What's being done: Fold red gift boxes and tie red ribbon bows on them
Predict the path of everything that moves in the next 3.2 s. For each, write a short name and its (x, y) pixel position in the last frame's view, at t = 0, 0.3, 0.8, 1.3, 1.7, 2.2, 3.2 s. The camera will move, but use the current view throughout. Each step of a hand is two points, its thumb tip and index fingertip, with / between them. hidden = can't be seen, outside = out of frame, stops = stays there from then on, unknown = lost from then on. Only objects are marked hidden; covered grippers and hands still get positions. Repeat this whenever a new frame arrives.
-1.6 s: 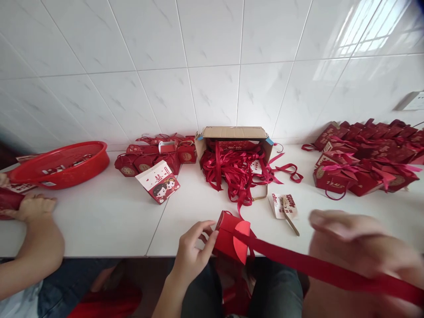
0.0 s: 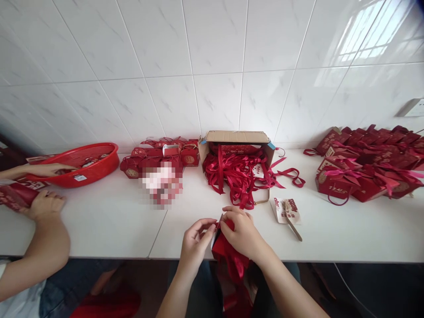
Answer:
red gift box: (227, 244) (230, 241) (233, 242) (234, 239) (234, 238) (236, 237) (237, 248)
red satin ribbon: (233, 260) (213, 223) (207, 234) (253, 240) (254, 238) (249, 231) (249, 226)
left hand: (215, 225)/(217, 223) (202, 218)/(200, 216) (191, 242)/(198, 252) (208, 217)/(215, 210) (206, 210)/(204, 215) (206, 222)/(207, 222) (221, 176)/(230, 174)
right hand: (223, 223)/(219, 229) (234, 220)/(231, 217) (260, 284)/(249, 276) (261, 243)/(256, 227) (278, 237)/(274, 235) (283, 228)/(278, 228) (267, 180)/(255, 186)

